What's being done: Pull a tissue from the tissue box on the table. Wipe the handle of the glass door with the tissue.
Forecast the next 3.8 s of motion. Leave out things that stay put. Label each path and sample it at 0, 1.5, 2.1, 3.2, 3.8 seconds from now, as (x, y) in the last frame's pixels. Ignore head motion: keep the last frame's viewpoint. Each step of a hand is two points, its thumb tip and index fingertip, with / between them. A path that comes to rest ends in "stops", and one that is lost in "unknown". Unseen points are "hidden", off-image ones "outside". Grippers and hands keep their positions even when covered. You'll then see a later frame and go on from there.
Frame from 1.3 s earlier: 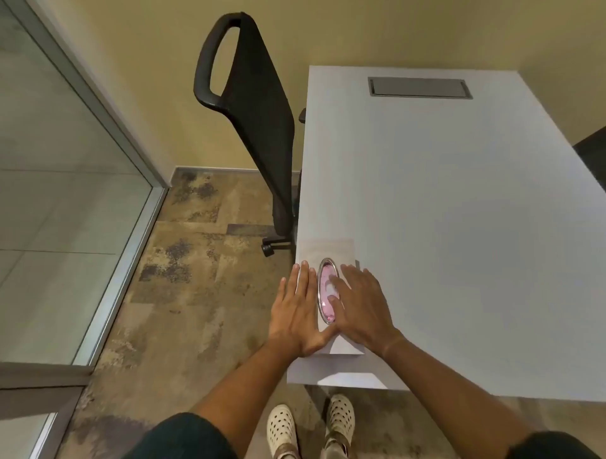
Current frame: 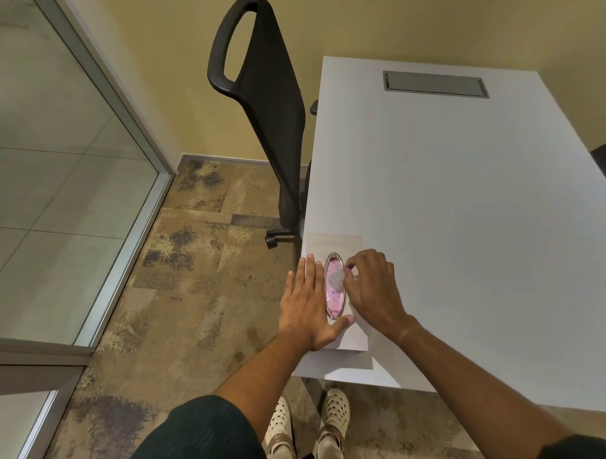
white tissue: (337, 278) (340, 240) (207, 257) outside outside
left hand: (355, 311)/(322, 260) (334, 308)/(290, 258) (204, 320)/(121, 280) outside outside
right hand: (343, 269)/(348, 266) (337, 243)/(335, 225) (212, 269)/(193, 242) outside outside

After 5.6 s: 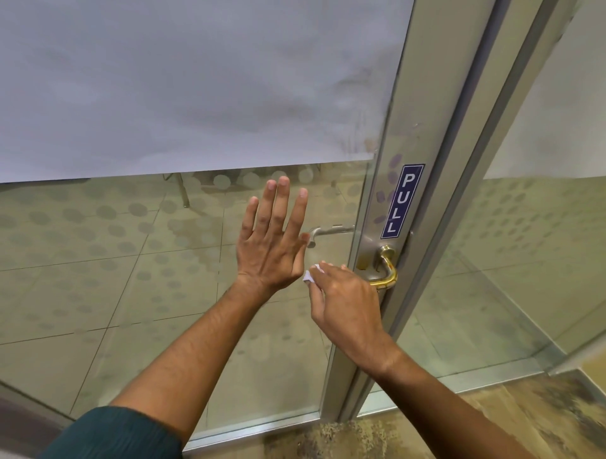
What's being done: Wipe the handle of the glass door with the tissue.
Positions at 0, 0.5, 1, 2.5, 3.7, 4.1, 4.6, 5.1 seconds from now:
white tissue: (311, 275) (317, 275) (323, 274) (390, 268) (336, 307) (330, 292) (346, 306) (397, 248)
left hand: (302, 227)/(296, 183) (308, 221)/(298, 179) (308, 220)/(297, 179) (314, 217)/(297, 177) (315, 218)/(296, 177) (313, 218)/(296, 178) (313, 217)/(295, 177) (320, 215)/(297, 171)
right hand: (308, 284)/(314, 273) (323, 311)/(324, 276) (336, 311)/(327, 279) (387, 255)/(387, 255) (341, 300)/(348, 296) (326, 303)/(327, 276) (354, 312)/(355, 292) (413, 266)/(410, 243)

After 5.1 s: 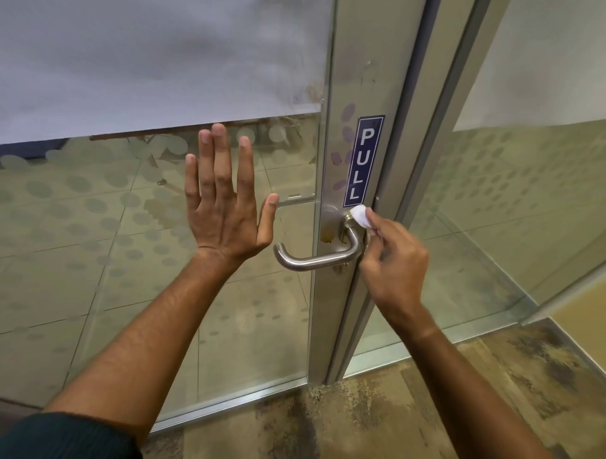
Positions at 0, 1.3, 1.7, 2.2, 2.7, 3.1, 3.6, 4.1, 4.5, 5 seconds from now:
white tissue: (360, 216) (341, 221) (354, 217) (362, 220) (363, 226) (363, 232) (355, 228) (337, 250) (330, 234) (330, 233)
right hand: (378, 235)/(374, 210) (351, 240)/(349, 218) (358, 226)/(358, 216) (361, 239)/(370, 218) (356, 264)/(361, 236) (357, 271)/(366, 234) (353, 247)/(366, 219) (340, 269)/(335, 256) (329, 265)/(332, 241) (310, 273)/(325, 232)

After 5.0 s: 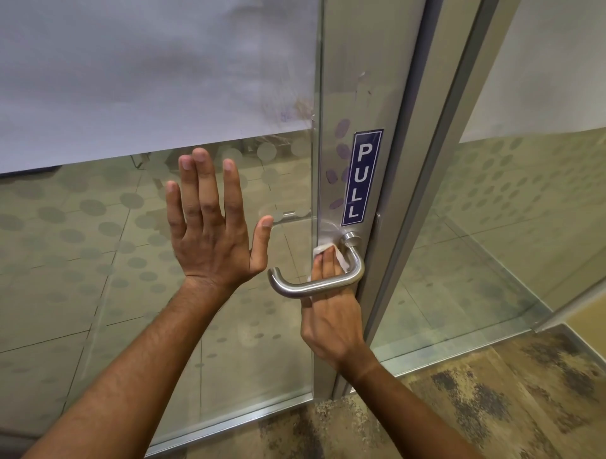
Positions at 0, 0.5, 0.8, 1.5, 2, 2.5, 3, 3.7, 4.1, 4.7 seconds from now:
white tissue: (329, 252) (321, 263) (309, 264) (307, 265) (309, 269) (337, 270) (351, 252) (343, 270) (321, 260) (351, 270)
right hand: (308, 295)/(323, 252) (320, 302)/(322, 262) (310, 288)/(322, 243) (312, 291)/(321, 251) (322, 296)/(321, 257) (348, 293)/(348, 269) (371, 261)/(363, 237) (343, 290)/(338, 274) (319, 288)/(333, 258) (334, 295)/(340, 271)

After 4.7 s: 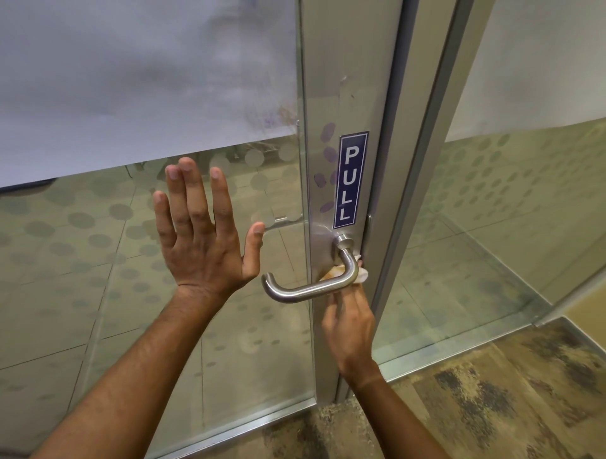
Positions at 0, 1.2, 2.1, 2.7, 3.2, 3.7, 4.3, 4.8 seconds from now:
white tissue: (346, 272) (359, 265) (318, 272) (313, 270) (318, 272) (334, 264) (357, 248) (357, 248)
right hand: (330, 297)/(335, 273) (353, 291)/(350, 264) (308, 305)/(319, 268) (306, 306)/(315, 267) (330, 284)/(325, 280) (338, 270)/(346, 257) (356, 263)/(354, 241) (358, 262)/(364, 243)

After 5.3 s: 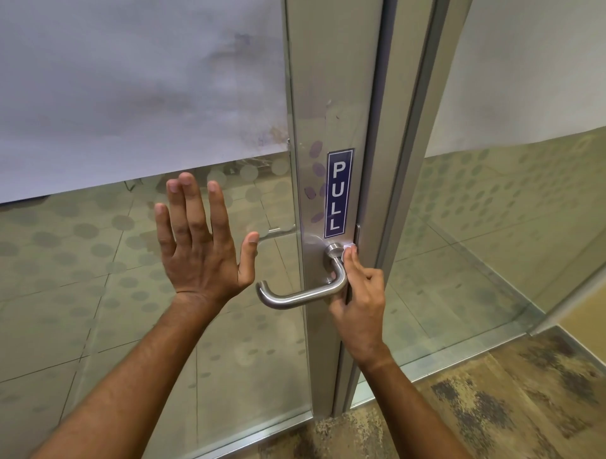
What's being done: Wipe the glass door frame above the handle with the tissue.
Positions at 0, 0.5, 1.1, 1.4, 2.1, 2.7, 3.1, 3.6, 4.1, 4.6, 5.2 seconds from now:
white tissue: (347, 247) (362, 254) (328, 158) (321, 147) (307, 170) (312, 156) (312, 163) (321, 149) (324, 166) (329, 145) (326, 201)
left hand: (249, 221)/(199, 176) (249, 223)/(202, 176) (249, 229)/(200, 176) (256, 204)/(201, 139) (263, 192)/(211, 125) (263, 193)/(211, 125) (262, 192)/(212, 126) (263, 192)/(210, 125) (264, 192)/(211, 127) (263, 190)/(209, 125) (262, 189)/(207, 125)
right hand: (334, 283)/(353, 251) (369, 260)/(370, 245) (351, 169)/(346, 149) (345, 157)/(339, 134) (334, 172)/(323, 150) (281, 193)/(315, 139) (282, 200)/(315, 142) (284, 188)/(327, 134) (293, 201)/(329, 143) (297, 184)/(335, 127) (311, 247)/(314, 190)

